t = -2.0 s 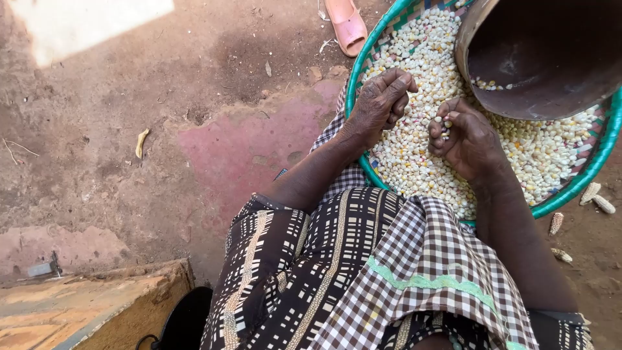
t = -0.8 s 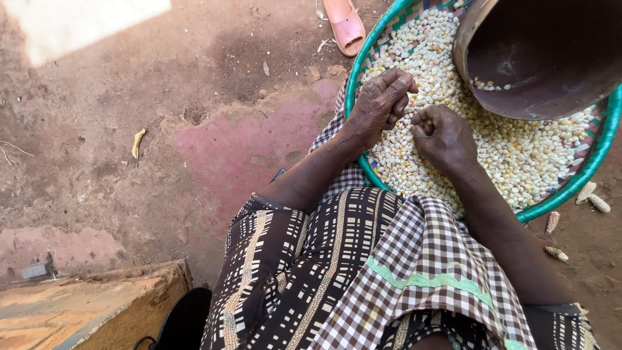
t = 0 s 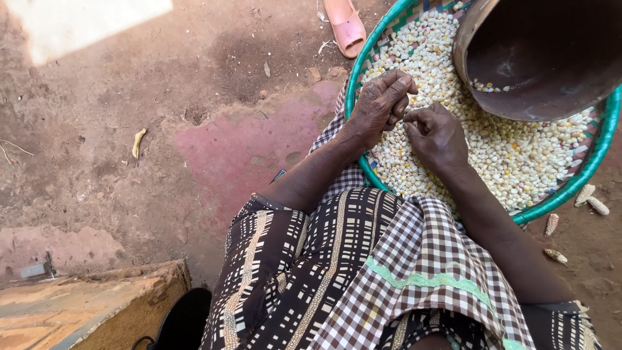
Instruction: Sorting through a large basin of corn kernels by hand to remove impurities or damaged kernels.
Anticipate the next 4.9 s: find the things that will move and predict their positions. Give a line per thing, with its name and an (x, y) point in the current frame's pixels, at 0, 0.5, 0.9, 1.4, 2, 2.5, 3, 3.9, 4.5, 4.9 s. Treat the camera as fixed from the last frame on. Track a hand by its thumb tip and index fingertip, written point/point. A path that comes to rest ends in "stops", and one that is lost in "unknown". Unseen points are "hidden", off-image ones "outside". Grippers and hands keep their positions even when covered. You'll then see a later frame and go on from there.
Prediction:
right hand: (410, 128)/(407, 120) (427, 121)/(425, 119) (406, 140)/(398, 134) (396, 142)/(394, 135) (415, 138)/(402, 139) (407, 152)/(400, 143) (409, 142)/(405, 135) (415, 137)/(419, 132) (398, 165)/(397, 155) (400, 163)/(400, 152)

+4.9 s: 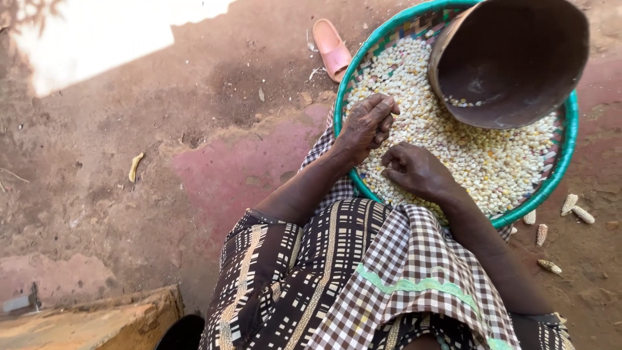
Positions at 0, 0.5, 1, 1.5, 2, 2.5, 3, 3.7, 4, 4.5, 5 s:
handful of corn kernels: hidden hidden hidden hidden hidden (393, 154) (416, 150) (473, 131) hidden hidden hidden
handful of corn kernels: hidden (457, 83) (463, 100) (463, 100) (463, 100) (463, 100) (463, 100) hidden hidden hidden hidden
left hand: (387, 99)/(395, 109) (481, 39)/(494, 54) (438, 101)/(436, 116) (376, 172)/(375, 168) (376, 180)/(375, 170) (396, 144)/(395, 140) (412, 160)/(414, 152) (401, 143)/(401, 135) (399, 142)/(401, 137) (390, 120)/(398, 115) (389, 122)/(396, 119)
right hand: (389, 177)/(388, 166) (389, 177)/(390, 173) (413, 147)/(417, 141) (405, 152)/(402, 152) (389, 166)/(388, 160) (388, 159)/(395, 162) (422, 136)/(410, 132) (472, 125)/(471, 118) (483, 89)/(501, 67) (410, 208)/(386, 204) (420, 160)/(410, 135)

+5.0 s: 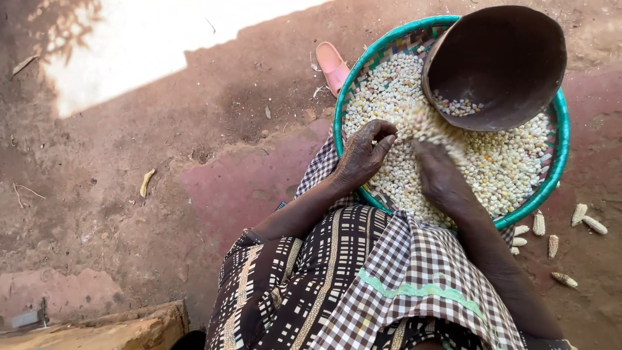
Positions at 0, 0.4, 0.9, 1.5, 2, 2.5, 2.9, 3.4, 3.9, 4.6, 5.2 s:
left hand: (389, 131)/(396, 128) (393, 133)/(398, 128) (393, 132)/(398, 127) (421, 142)/(421, 140) (423, 142)/(428, 135) (416, 140)/(418, 130) (416, 158)/(418, 156) (416, 166)/(423, 156) (416, 165)/(417, 158) (415, 162)/(416, 157) (405, 145)/(409, 143)
right hand: (422, 167)/(412, 143) (418, 171)/(439, 139) (393, 203)/(382, 187) (456, 156)/(451, 148) (435, 149)/(437, 139) (436, 146)/(438, 140) (434, 143)/(435, 139) (451, 147)/(451, 139) (436, 159)/(431, 154) (430, 159)/(430, 156) (432, 158)/(433, 150)

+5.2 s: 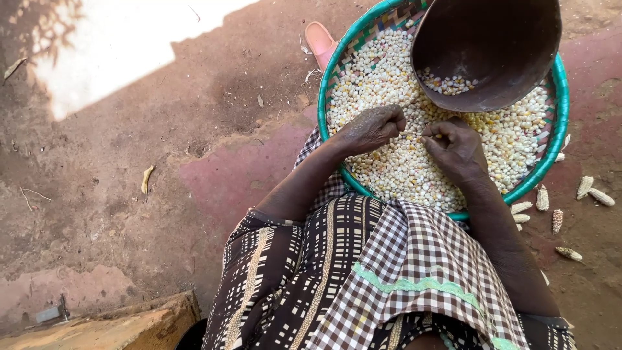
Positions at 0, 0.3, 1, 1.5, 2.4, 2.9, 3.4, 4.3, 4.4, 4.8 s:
left hand: (397, 130)/(400, 128) (383, 155)/(379, 148) (380, 159)/(376, 150) (380, 157)/(377, 149) (389, 127)/(387, 127) (385, 151)/(382, 147) (379, 152)/(378, 146) (377, 151)/(375, 145) (377, 149)/(375, 144) (390, 146)/(381, 140)
right hand: (426, 142)/(427, 134) (423, 144)/(423, 138) (425, 137)/(424, 133) (416, 141)/(412, 139) (415, 148)/(413, 141) (416, 147)/(417, 143) (422, 142)/(421, 137) (415, 148)/(410, 144) stops

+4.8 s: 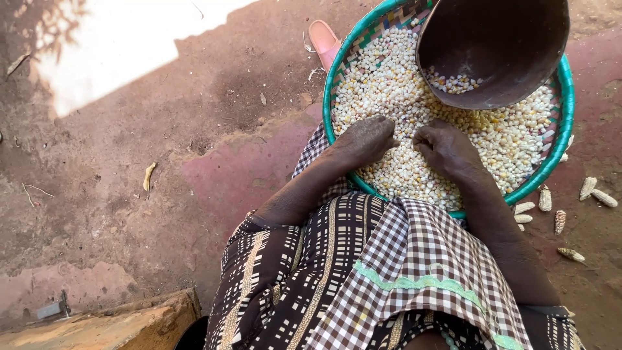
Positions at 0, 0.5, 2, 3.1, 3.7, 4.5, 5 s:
left hand: (394, 145)/(385, 140) (414, 112)/(412, 120) (409, 169)/(405, 165) (408, 161)/(401, 157) (396, 182)/(400, 175) (403, 144)/(406, 142) (411, 129)/(412, 146)
right hand: (420, 149)/(418, 144) (420, 147)/(421, 144) (419, 151)/(424, 149) (425, 185)/(418, 175) (443, 158)/(438, 151) (416, 171)/(419, 164) (439, 146)/(436, 134)

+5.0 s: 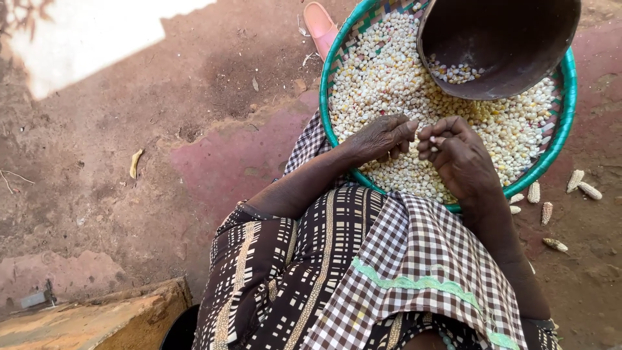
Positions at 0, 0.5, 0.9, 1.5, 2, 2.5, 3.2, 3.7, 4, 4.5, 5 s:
handful of corn kernels: (432, 143) (393, 101) (360, 66) (361, 75) stops
left hand: (412, 123)/(412, 139) (391, 96)/(398, 111) (356, 34)/(370, 47) (356, 48)/(369, 60) (355, 51)/(369, 62) (356, 50)/(371, 63) stops
right hand: (440, 141)/(437, 129) (419, 129)/(415, 114) (386, 168)/(384, 165) (404, 128)/(400, 122) (393, 132)/(393, 127) (381, 143)/(372, 140) (365, 152)/(363, 149) (411, 126)/(403, 118) (403, 107)/(394, 97) (395, 108)/(394, 101) (416, 110)/(411, 104)

